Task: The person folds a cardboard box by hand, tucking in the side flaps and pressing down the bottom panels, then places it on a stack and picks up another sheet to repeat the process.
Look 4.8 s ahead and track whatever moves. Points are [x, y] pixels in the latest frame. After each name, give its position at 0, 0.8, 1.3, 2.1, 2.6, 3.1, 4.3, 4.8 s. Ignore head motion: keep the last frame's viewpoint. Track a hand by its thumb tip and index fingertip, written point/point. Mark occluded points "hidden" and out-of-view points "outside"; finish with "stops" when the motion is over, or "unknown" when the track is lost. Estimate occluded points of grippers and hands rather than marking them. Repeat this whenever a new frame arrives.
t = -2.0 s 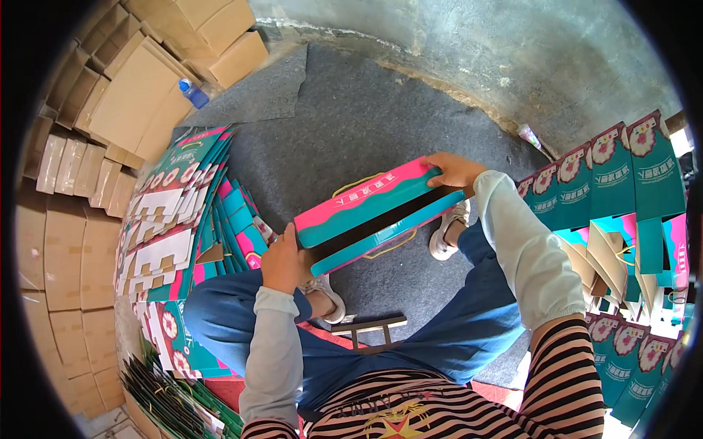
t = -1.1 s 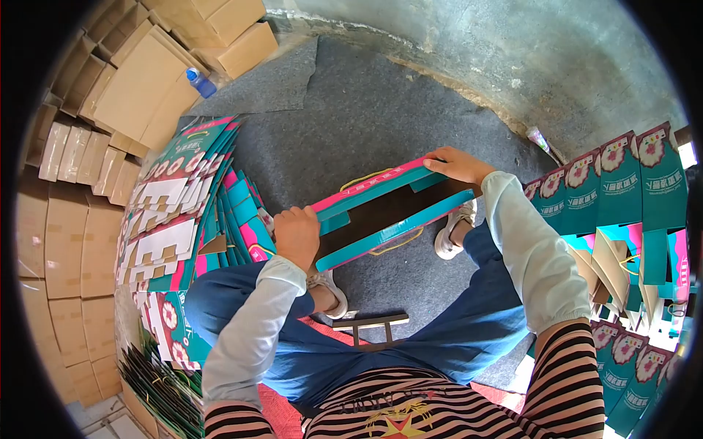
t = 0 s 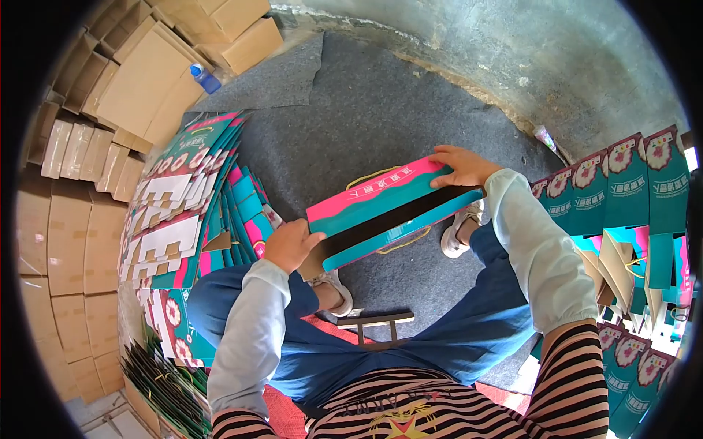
left hand: [323, 238]/[302, 241] [314, 232]/[299, 229] [321, 230]/[313, 243] [344, 244]/[319, 204] [342, 238]/[317, 204] [342, 236]/[316, 206] [337, 234]/[302, 212] [341, 234]/[313, 233]
right hand: [435, 185]/[432, 156] [408, 202]/[394, 169] [407, 202]/[393, 166] [404, 202]/[392, 165] [416, 195]/[408, 157] [448, 208]/[452, 167] [446, 182]/[452, 177] [442, 192]/[455, 175]

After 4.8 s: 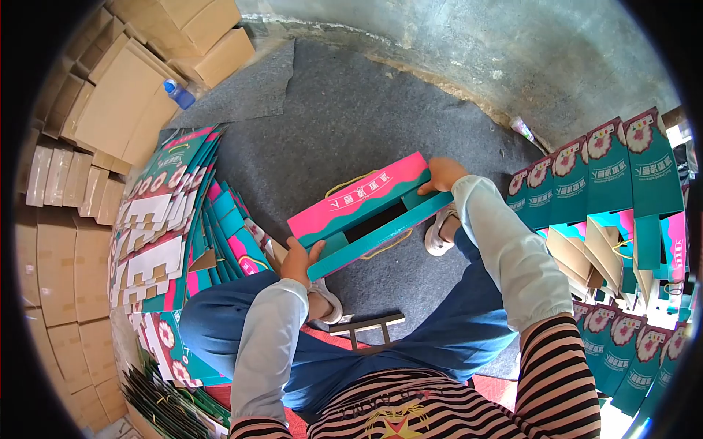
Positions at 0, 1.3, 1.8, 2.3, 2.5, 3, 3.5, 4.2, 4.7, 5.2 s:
teal and pink printed cardboard box: [369, 216] [585, 94] hidden hidden hidden hidden hidden hidden hidden hidden
teal and pink printed cardboard box: [165, 172] [165, 172] [165, 172] [165, 172] [165, 172] [165, 172] [165, 172] [161, 179] [167, 184] [174, 197]
flat teal and pink box sheet: hidden hidden hidden hidden hidden hidden hidden hidden [211, 180] [222, 219]
left hand: [323, 243]/[296, 245] [495, 113]/[471, 83] unknown

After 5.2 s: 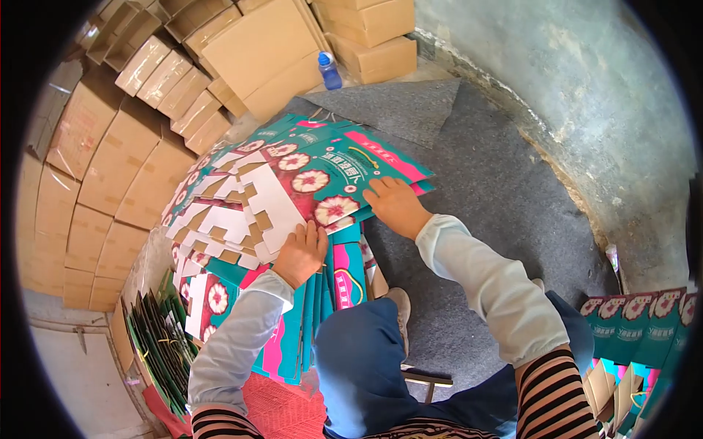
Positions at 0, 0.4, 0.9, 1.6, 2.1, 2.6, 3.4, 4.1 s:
teal and pink printed cardboard box: [313, 184] [303, 177] [437, 170] [568, 283] [560, 326] [529, 296] stops
flat teal and pink box sheet: [335, 222] [324, 223] [303, 168] stops
left hand: [315, 248]/[319, 229] [294, 252]/[295, 233] [274, 192]/[305, 212] [473, 266]/[451, 257] [528, 354]/[542, 325] [522, 250]/[521, 240] [492, 325]/[501, 276] [498, 318]/[516, 271]
right hand: [377, 203]/[373, 198] [353, 197]/[349, 188] [524, 201]/[523, 187] [648, 269]/[645, 258] [615, 251]/[606, 237] [541, 320]/[551, 279] [562, 271]/[558, 274] [556, 245]/[556, 240]

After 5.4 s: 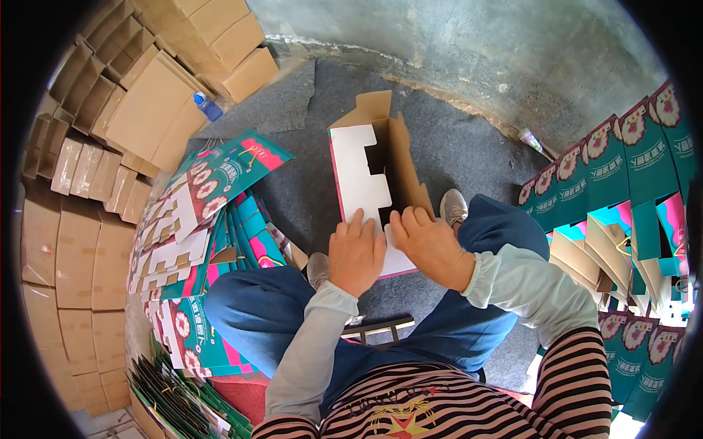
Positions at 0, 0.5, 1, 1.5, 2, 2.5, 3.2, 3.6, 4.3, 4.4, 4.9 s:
teal and pink printed cardboard box: [379, 192] [379, 190] [388, 201] [380, 199] [384, 201] [381, 201] [360, 160] [385, 222] [377, 203] [377, 201] [371, 195]
left hand: [380, 240]/[372, 221] [426, 262]/[405, 242] [385, 280]/[390, 250] [365, 238]/[336, 218] [395, 255]/[375, 228] [377, 258]/[354, 234] [302, 229]/[298, 206] [294, 239]/[310, 229] [311, 209]/[307, 222] [309, 206]/[303, 214] [319, 205]/[314, 216]
right hand: [409, 239]/[403, 221] [425, 242]/[422, 230] [440, 110]/[430, 127] [435, 153]/[423, 150] [432, 217]/[413, 181] [425, 174]/[422, 150] [467, 112]/[447, 133] [438, 156]/[431, 170] [419, 175]/[422, 166] [422, 168]/[427, 153] [409, 163]/[410, 147]

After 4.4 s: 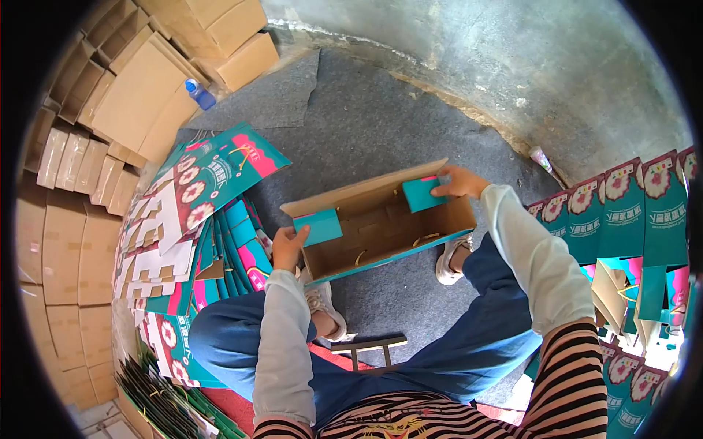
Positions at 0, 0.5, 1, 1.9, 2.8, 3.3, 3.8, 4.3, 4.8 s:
left hand: [305, 225]/[298, 231] [318, 233]/[311, 241] [307, 241]/[308, 238] [302, 248]/[298, 240] [335, 250]/[331, 235] [327, 261]/[327, 256] [329, 256]/[328, 242] [342, 258]/[330, 239] [338, 256]/[329, 239]
right hand: [435, 193]/[440, 173] [423, 190]/[425, 170] [429, 201]/[414, 176] [407, 219]/[402, 185] [404, 217]/[399, 181] [413, 215]/[406, 178] [445, 201]/[453, 191] [424, 213]/[434, 202] [426, 218]/[429, 206]

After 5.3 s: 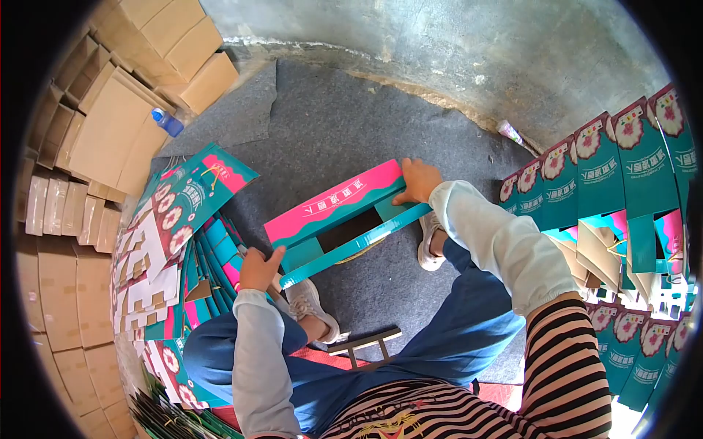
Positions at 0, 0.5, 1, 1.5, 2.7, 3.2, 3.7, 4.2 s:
teal and pink printed cardboard box: [347, 223] [346, 223] [352, 156] [465, 102] [459, 175] [445, 182] [438, 173] [438, 173]
left hand: [281, 251]/[262, 255] [292, 254]/[282, 243] [277, 218]/[258, 201] [322, 153]/[300, 128] [401, 182]/[397, 163] [391, 188]/[388, 173] [364, 189]/[368, 171] [519, 161]/[517, 163]
right hand: [396, 200]/[410, 169] [395, 204]/[394, 192] [425, 139]/[438, 92] [575, 138]/[607, 92] [495, 219]/[509, 214] [478, 219]/[491, 214] [492, 274]/[493, 269] [528, 275]/[522, 269]

